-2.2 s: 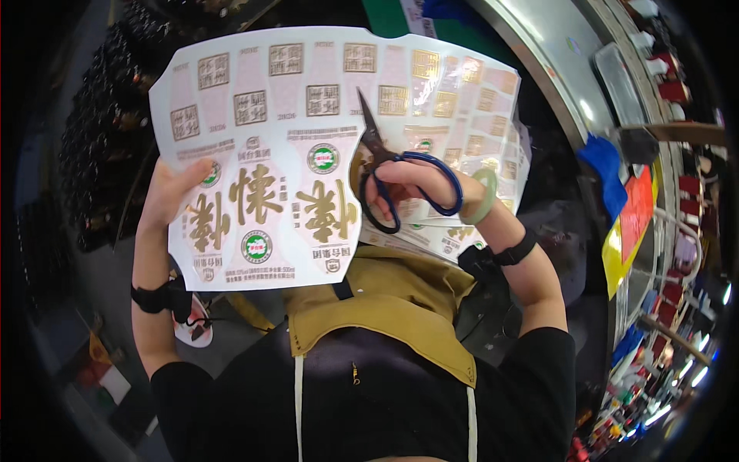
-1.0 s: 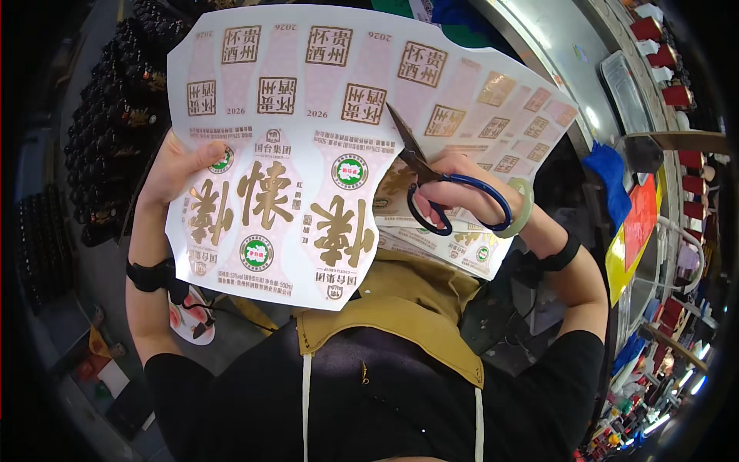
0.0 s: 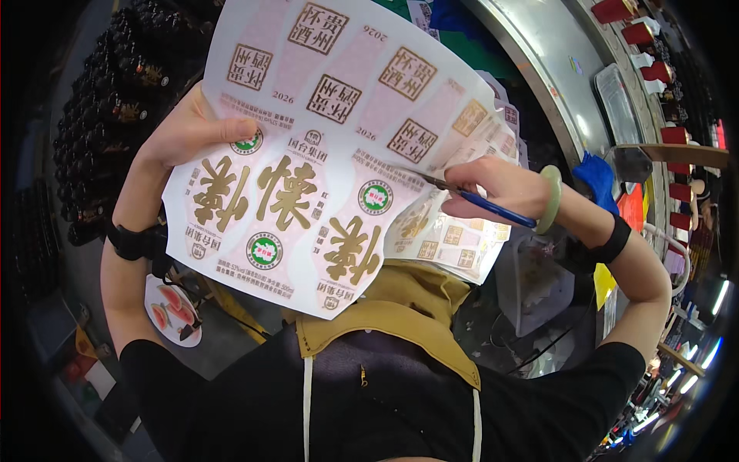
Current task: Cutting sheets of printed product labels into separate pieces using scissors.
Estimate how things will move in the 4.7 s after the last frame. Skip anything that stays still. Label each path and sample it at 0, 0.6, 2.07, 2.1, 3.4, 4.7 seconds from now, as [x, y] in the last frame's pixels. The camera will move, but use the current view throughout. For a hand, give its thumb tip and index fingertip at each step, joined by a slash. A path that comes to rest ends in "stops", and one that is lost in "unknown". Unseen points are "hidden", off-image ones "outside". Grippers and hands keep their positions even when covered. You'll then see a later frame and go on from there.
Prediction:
blue-handled scissors: [455, 189] [450, 178] [422, 162] [418, 165] [416, 165] [419, 121]
large printed label sheet: [375, 104] [365, 97] [349, 100] [353, 101] [345, 88] [348, 20]
label piece with three large gold characters: [289, 208] [287, 201] [301, 229] [304, 233] [300, 231] [289, 148]
left hand: [253, 127]/[273, 97] [252, 122]/[271, 93] [266, 136]/[293, 107] [266, 136]/[295, 107] [265, 143]/[295, 100] [175, 14]/[268, 25]
right hand: [449, 209]/[467, 200] [448, 197]/[471, 195] [434, 208]/[434, 201] [432, 210]/[430, 199] [422, 216]/[424, 205] [402, 161]/[395, 134]

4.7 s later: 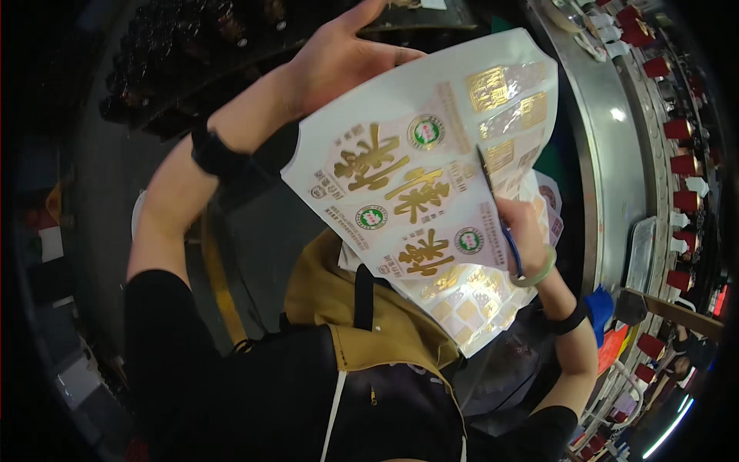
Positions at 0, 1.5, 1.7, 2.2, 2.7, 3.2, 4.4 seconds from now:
blue-handled scissors: [499, 214] [483, 211] [481, 216] [481, 213] [495, 219] [466, 214] [456, 205]
large printed label sheet: [510, 115] [531, 141] [531, 147] [527, 143] [542, 152] [514, 143] [467, 123]
label piece with three large gold characters: [404, 185] [409, 190] [405, 199] [400, 205] [412, 204] [394, 190] [366, 154]
left hand: outside/[445, 68] [383, 155]/[390, 133] [384, 157]/[391, 135] [376, 165]/[382, 144] [392, 165]/[397, 142] [368, 152]/[372, 122] [339, 116]/[346, 89]
right hand: [471, 238]/[474, 213] [459, 228]/[460, 210] [460, 229]/[458, 204] [464, 221]/[457, 207] [472, 226]/[464, 209] [457, 225]/[453, 207] [447, 225]/[444, 205]

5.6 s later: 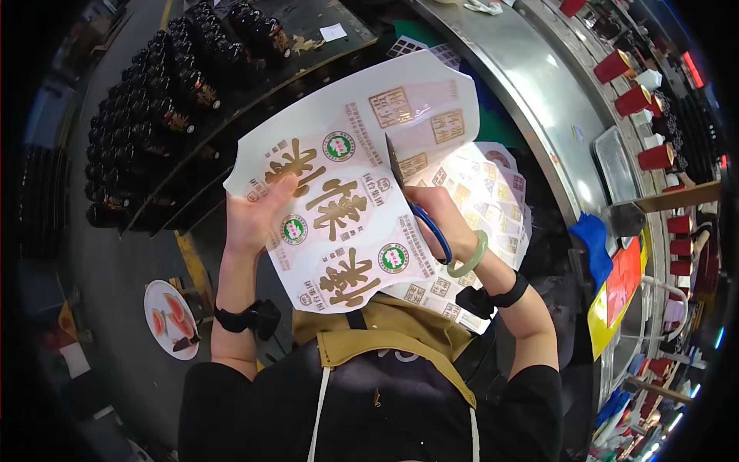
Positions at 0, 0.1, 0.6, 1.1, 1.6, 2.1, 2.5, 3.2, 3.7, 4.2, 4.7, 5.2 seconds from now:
blue-handled scissors: [409, 201] [409, 203] [402, 193] [396, 187] [391, 184] [394, 179] [394, 176] [390, 165] [392, 160] [389, 151] [381, 158] [370, 154]
large printed label sheet: [421, 121] [422, 120] [402, 113] [393, 107] [383, 107] [387, 99] [390, 98] [386, 95] [390, 100] [394, 102] [403, 110] [403, 119]
label piece with three large gold characters: [333, 208] [334, 209] [327, 207] [323, 202] [323, 201] [327, 200] [329, 203] [332, 210] [337, 215] [339, 216] [334, 219] [324, 227]
left hand: [289, 179]/[284, 152] [289, 178]/[285, 150] [286, 175]/[284, 146] [284, 177]/[279, 148] [285, 178]/[281, 151] [287, 176]/[284, 149] [287, 174]/[286, 148] [293, 180]/[296, 158] [299, 185]/[300, 161] [304, 188]/[306, 163] [305, 194]/[304, 172] [298, 198]/[298, 174]
right hand: [401, 209]/[389, 203] [404, 210]/[391, 201] [395, 207]/[401, 206] [383, 196]/[388, 192] [378, 200]/[388, 197] [379, 187]/[386, 186] [375, 188]/[379, 177] [370, 178]/[372, 164] [373, 165]/[373, 159] [374, 153]/[373, 148] [377, 164]/[389, 168] [368, 162]/[378, 163]

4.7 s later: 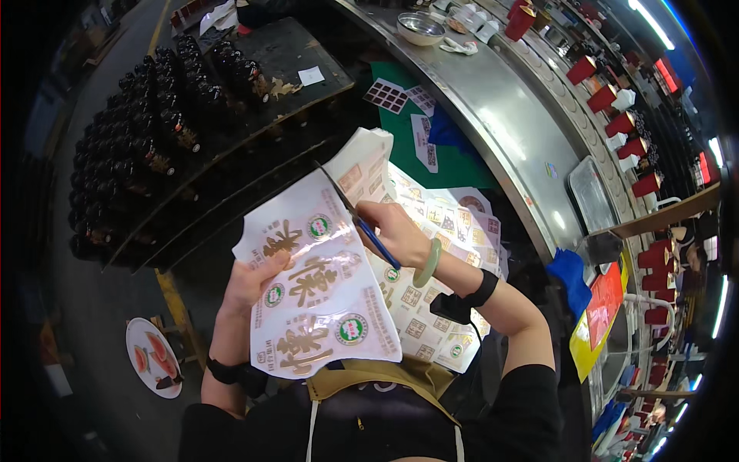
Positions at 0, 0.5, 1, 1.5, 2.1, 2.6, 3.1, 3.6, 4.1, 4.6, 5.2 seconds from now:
blue-handled scissors: [356, 217] [345, 214] [346, 209] [337, 212] [467, 240] [492, 282] [502, 310] [472, 307] [470, 306] [482, 308] [493, 310]
large printed label sheet: [375, 179] [375, 189] [368, 189] [400, 234] [400, 234] [400, 234] [400, 234] [419, 274] [428, 269] [411, 263] [408, 267]
label piece with three large gold characters: [312, 280] [302, 286] [303, 277] [298, 290] [367, 132] [425, 147] [416, 153] stops
left hand: [282, 254]/[281, 231] [276, 258]/[275, 233] [278, 256]/[278, 234] [275, 266]/[276, 245] [330, 119]/[337, 121] [402, 132]/[393, 132] [329, 250]/[320, 238] [338, 279]/[322, 262] [352, 295]/[351, 254] [339, 288]/[339, 267] [352, 290]/[348, 251]
right hand: [352, 225]/[364, 226] [343, 223]/[353, 222] [341, 223]/[352, 222] [333, 222]/[347, 225] [453, 239]/[449, 252] [474, 283]/[481, 289] [482, 311]/[495, 319] [455, 310]/[465, 320] [454, 311]/[465, 320] [463, 309]/[471, 321] [472, 318]/[477, 314]

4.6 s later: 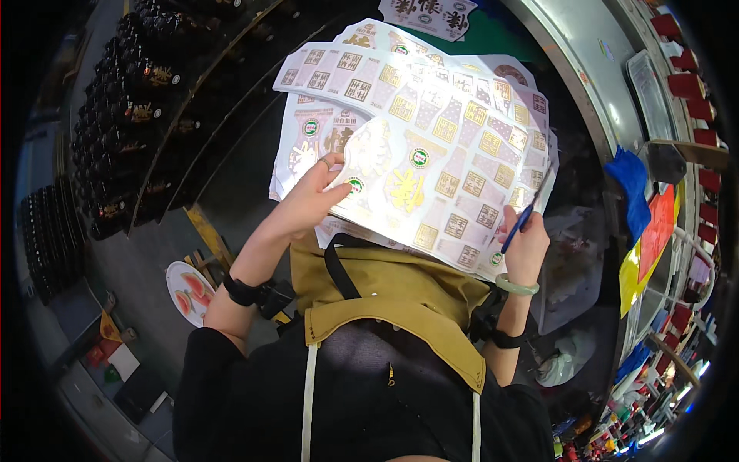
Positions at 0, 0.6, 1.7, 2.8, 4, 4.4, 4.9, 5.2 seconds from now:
blue-handled scissors: [529, 210] [541, 213] [591, 201] [542, 186] [478, 273] [448, 237] stops
large printed label sheet: [425, 152] [423, 158] [495, 93] [471, 104] [423, 142] stops
left hand: [351, 188]/[352, 162] [369, 189]/[362, 141] [352, 123]/[355, 95] [378, 141]/[380, 128] [370, 147]/[364, 132] [375, 148]/[366, 137] [376, 148]/[370, 136] [377, 146]/[374, 138]
right hand: [507, 209]/[516, 225] [517, 221]/[523, 215] [568, 184]/[583, 183] [526, 176]/[548, 159] [483, 284]/[468, 293] [453, 232]/[429, 264] [439, 234]/[433, 259] [439, 232]/[436, 259]

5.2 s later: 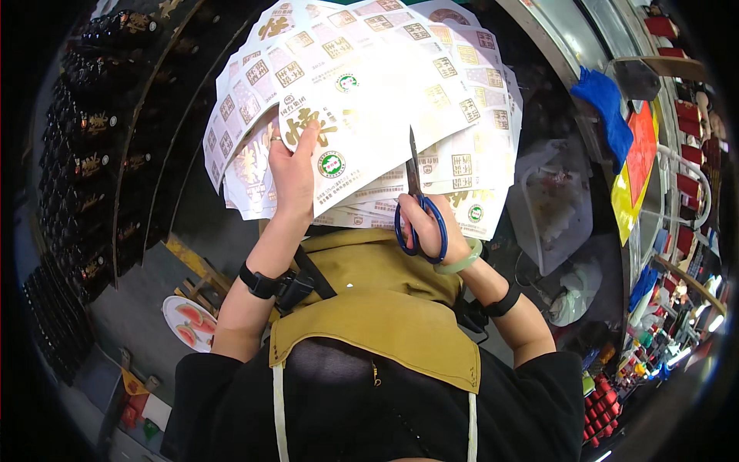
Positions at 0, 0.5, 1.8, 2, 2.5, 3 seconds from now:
large printed label sheet: [352, 102] [355, 105] [353, 113] [353, 113] [355, 123] [356, 127]
left hand: [314, 124]/[311, 117] [352, 142]/[347, 120] [348, 167]/[343, 136] [347, 166]/[340, 134] [345, 180]/[340, 149] [346, 184]/[344, 153]
right hand: [404, 198]/[409, 228] [410, 203]/[416, 236] [410, 192]/[412, 230] [406, 201]/[412, 227] [402, 204]/[413, 243] [403, 211]/[414, 236]

